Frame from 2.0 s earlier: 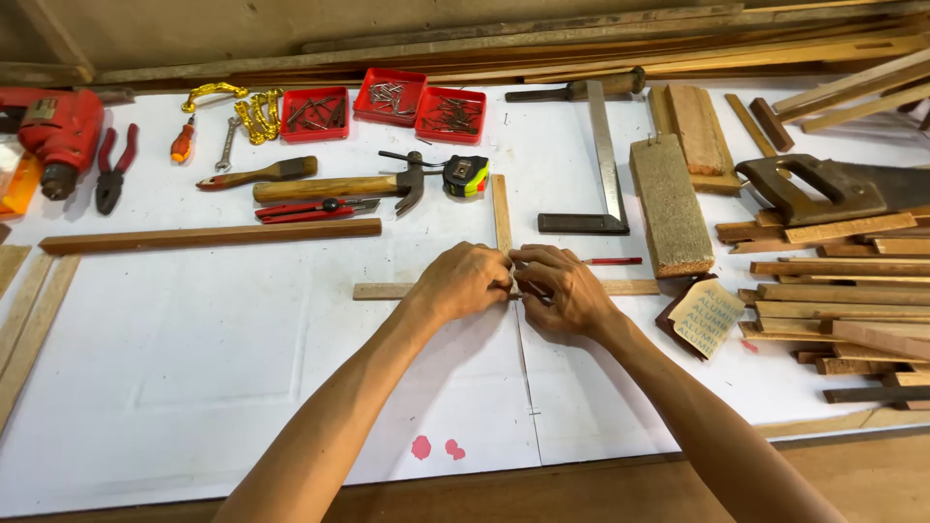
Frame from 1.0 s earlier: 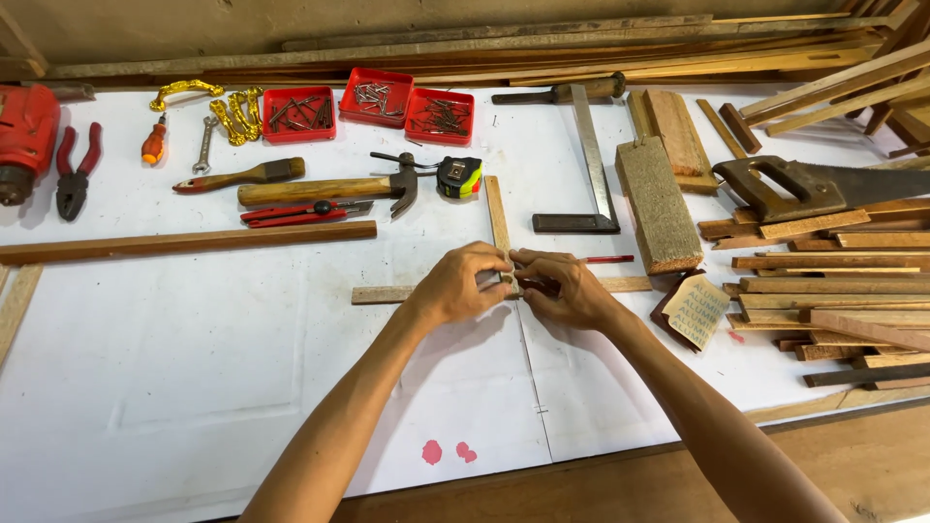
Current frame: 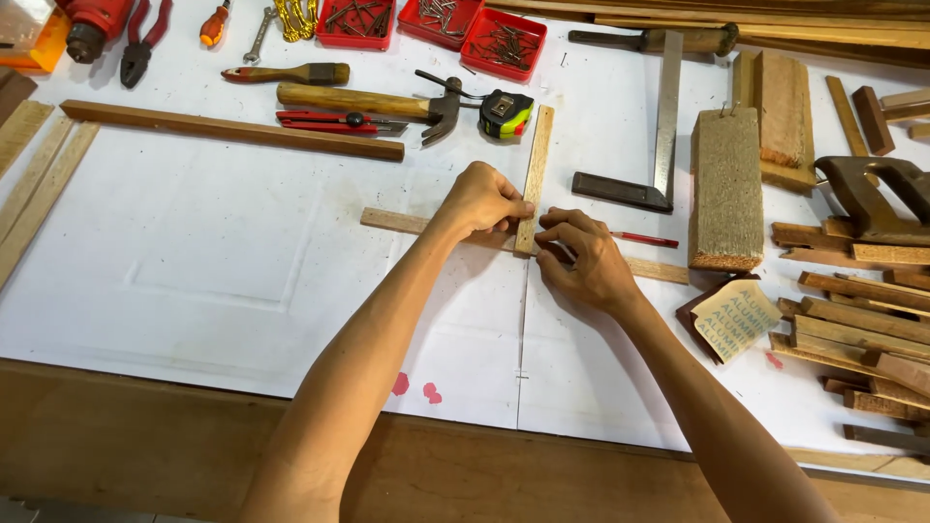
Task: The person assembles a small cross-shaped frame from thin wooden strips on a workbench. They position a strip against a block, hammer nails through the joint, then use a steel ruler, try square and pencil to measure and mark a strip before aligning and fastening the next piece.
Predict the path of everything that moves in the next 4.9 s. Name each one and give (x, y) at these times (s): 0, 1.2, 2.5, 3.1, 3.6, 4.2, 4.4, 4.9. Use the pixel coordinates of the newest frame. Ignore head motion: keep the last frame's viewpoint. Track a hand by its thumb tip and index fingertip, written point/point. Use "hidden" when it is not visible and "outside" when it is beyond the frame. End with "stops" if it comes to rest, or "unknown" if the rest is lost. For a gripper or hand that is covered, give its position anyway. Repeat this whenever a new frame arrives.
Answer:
left hand: (532, 210)/(519, 212) (538, 210)/(527, 183) (529, 221)/(504, 230) (528, 222)/(507, 234) (527, 229)/(507, 236) (502, 236)/(490, 231) (462, 198)/(453, 175) (449, 61)/(448, 67)
right hand: (542, 259)/(541, 241) (531, 259)/(536, 242) (543, 259)/(531, 240) (546, 256)/(533, 236) (544, 259)/(535, 240) (551, 246)/(551, 220) (534, 193)/(531, 166) (488, 72)/(489, 60)

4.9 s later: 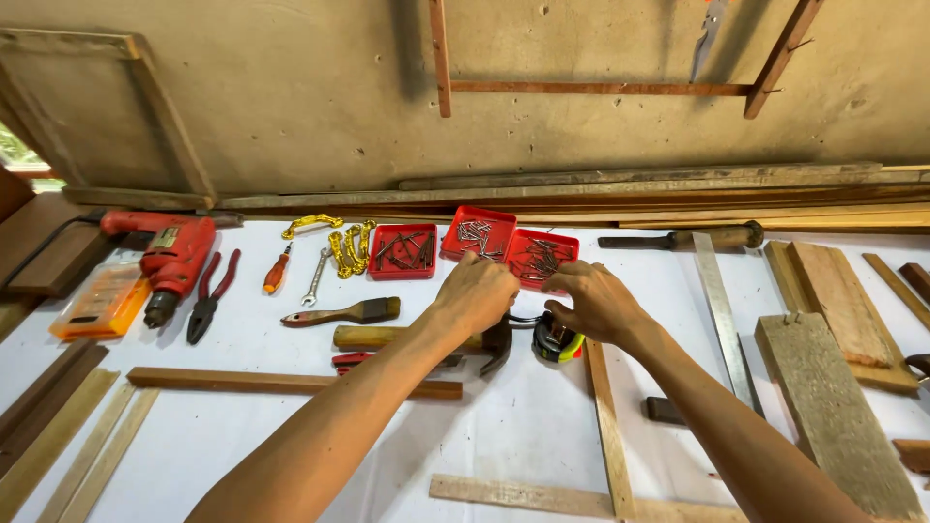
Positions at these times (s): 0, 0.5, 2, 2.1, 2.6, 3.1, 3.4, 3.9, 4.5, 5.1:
short thin wooden strip: (609, 429) (609, 429) (609, 429) (609, 429) (609, 429) (614, 428) (617, 428) (622, 436) (616, 446) (616, 446)
long thin wooden strip: (620, 508) (620, 508) (620, 508) (620, 508) (620, 508) (623, 510) (626, 511) (637, 521) outside outside
small metal nail: hidden hidden (654, 391) (661, 406) (654, 494) (629, 511) (632, 519) outside (629, 514) (629, 514)
left hand: (505, 298)/(505, 302) (505, 293)/(493, 287) (675, 444)/(662, 428) (690, 467)/(675, 447) outside outside outside outside (465, 469)/(465, 422) (435, 361)/(423, 345)
right hand: (549, 306)/(548, 293) (523, 301)/(526, 294) (681, 425)/(669, 413) (691, 446)/(681, 432) outside/(677, 519) outside outside outside (544, 455)/(529, 398) (470, 392)/(453, 334)

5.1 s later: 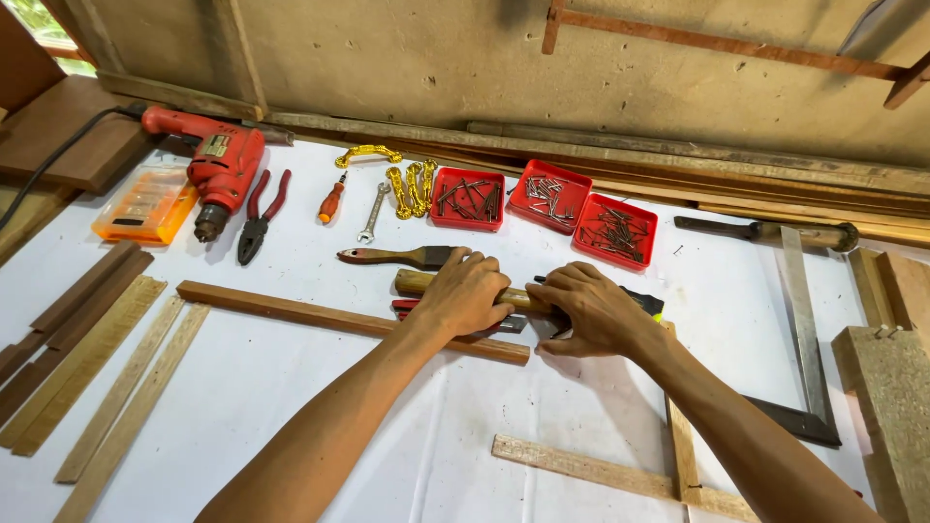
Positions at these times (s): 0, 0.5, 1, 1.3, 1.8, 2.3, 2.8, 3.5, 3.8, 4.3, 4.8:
short thin wooden strip: (680, 418) (680, 418) (680, 418) (680, 418) (680, 399) (673, 400) (676, 405) (688, 418) (685, 415) (690, 410) (685, 422)
claw hammer with wooden handle: (491, 295) (497, 298) (600, 449) (604, 488) (618, 522) (619, 517) (623, 515) (616, 521) outside outside (609, 497)
left hand: (509, 312)/(497, 295) (523, 321)/(500, 304) (658, 471)/(644, 432) (685, 505)/(642, 485) outside/(682, 516) outside/(674, 510) outside/(683, 508) outside/(668, 518) outside/(693, 514) outside/(722, 509) (675, 520)/(661, 487)
right hand: (545, 349)/(532, 288) (560, 367)/(545, 301) outside/(709, 484) (761, 485)/(753, 452) (706, 495)/(697, 472) (704, 492)/(691, 470) (707, 492)/(696, 468) (715, 502)/(706, 478) (706, 498)/(698, 467) (709, 499)/(701, 474) (704, 492)/(704, 477)

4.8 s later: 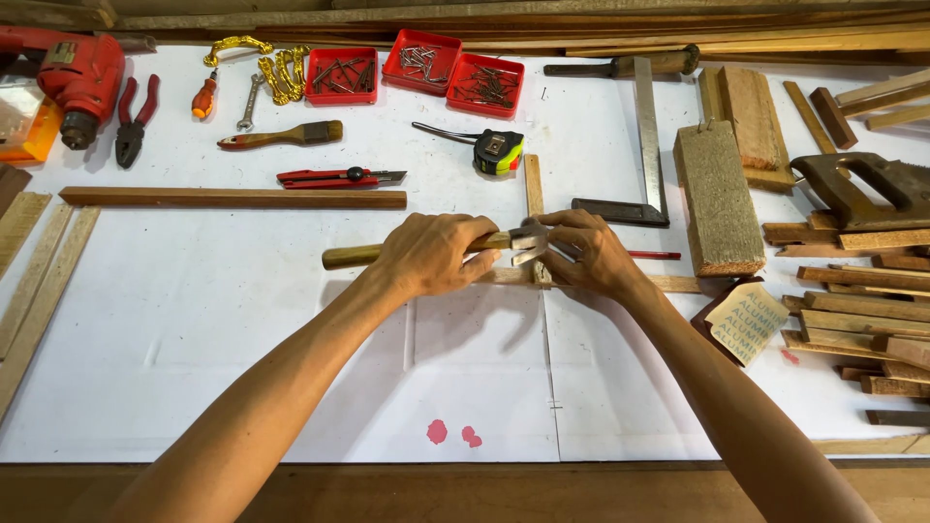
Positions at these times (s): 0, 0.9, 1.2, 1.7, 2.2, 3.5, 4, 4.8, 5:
long thin wooden strip: (542, 279) (544, 273) (541, 272) (539, 274) (536, 274) (536, 274) (536, 274) (537, 261) (542, 262)
claw hammer with wooden handle: (443, 247) (427, 227) (427, 227) (427, 227) (426, 226) (446, 263) (417, 216) (429, 210) (429, 210)
left hand: (494, 255)/(489, 240) (515, 289)/(507, 260) (514, 279)/(495, 268) (505, 268)/(489, 261) (467, 237)/(460, 210) (496, 265)/(493, 254) (459, 228)/(461, 201) (526, 272)/(536, 247) (528, 288)/(543, 252)
right hand: (543, 256)/(545, 247) (567, 277)/(544, 244) (555, 279)/(544, 253) (549, 287)/(540, 255) (513, 237)/(501, 214) (539, 258)/(521, 220) (536, 247)/(524, 217) (552, 271)/(543, 239) (558, 279)/(547, 238)

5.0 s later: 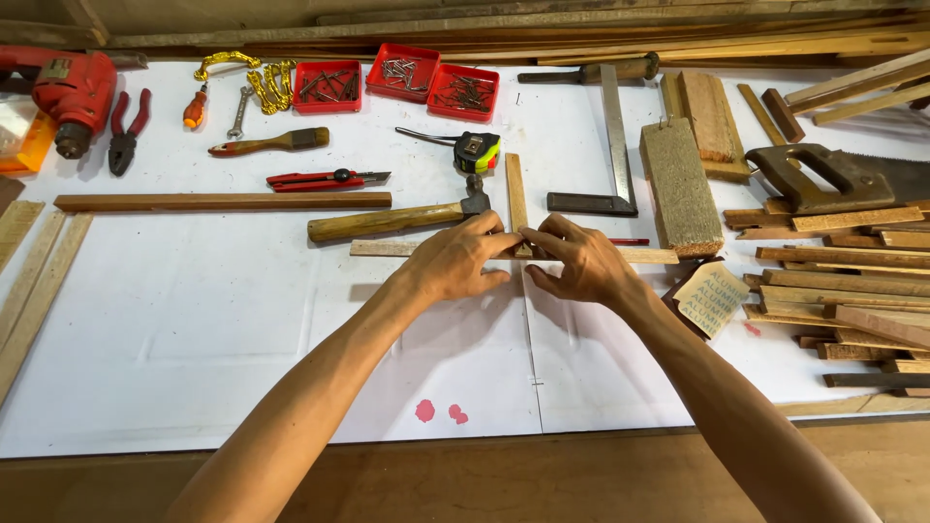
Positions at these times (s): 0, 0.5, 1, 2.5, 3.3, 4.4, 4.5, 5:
short thin wooden strip: (517, 205) (520, 199) (529, 192) (366, 206) (345, 203) stops
long thin wooden strip: (517, 253) (524, 232) (534, 242) (372, 270) (352, 269) stops
thick rough wooden block: (680, 187) (680, 187) (680, 187) (680, 187) (680, 187) (580, 155) (557, 179) (540, 211)
left hand: (506, 278)/(518, 244) (516, 240)/(520, 227) (532, 248)/(526, 234) (364, 260)/(355, 252) (638, 194)/(640, 154) (580, 164)/(548, 123) (559, 188)/(529, 148) (544, 224)/(514, 186)
right hand: (533, 269)/(521, 231) (528, 238)/(529, 215) (540, 249)/(534, 223) (422, 261)/(406, 229) (686, 180)/(699, 127) (601, 152)/(601, 121) (578, 179)/(578, 149) (556, 214)/(562, 183)

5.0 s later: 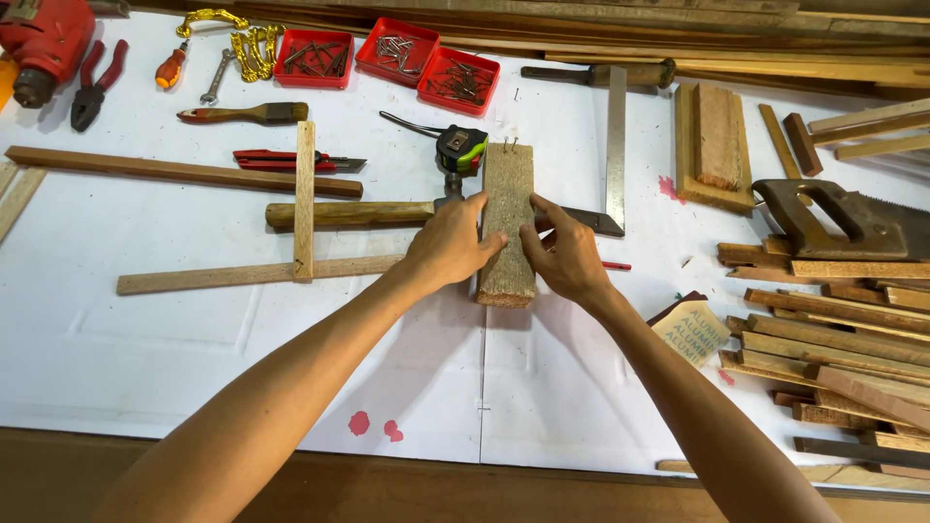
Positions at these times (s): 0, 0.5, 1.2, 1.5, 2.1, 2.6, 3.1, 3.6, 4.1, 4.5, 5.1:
short thin wooden strip: (304, 200) (304, 200) (307, 196) (300, 181) (461, 182) (485, 202) (487, 196) (474, 201) stops
long thin wooden strip: (302, 270) (302, 270) (313, 270) (305, 254) (462, 249) (484, 259) (490, 256) (483, 253) stops
left hand: (506, 239)/(482, 194) (379, 244)/(369, 220) (289, 278)/(286, 271) (282, 266)/(271, 258) (451, 261)/(435, 257) (476, 269)/(469, 264) (482, 263)/(474, 261) (465, 252)/(454, 243) (419, 198)/(415, 180) (407, 218)/(396, 206) (422, 202)/(404, 189)
right hand: (523, 229)/(535, 196) (397, 242)/(390, 189) (299, 280)/(290, 266) (298, 266)/(280, 250) (474, 262)/(458, 243) (499, 272)/(487, 254) (497, 269)/(492, 248) (494, 249)/(494, 224) (435, 198)/(428, 176) (421, 205)/(429, 191) (475, 189)/(473, 168)

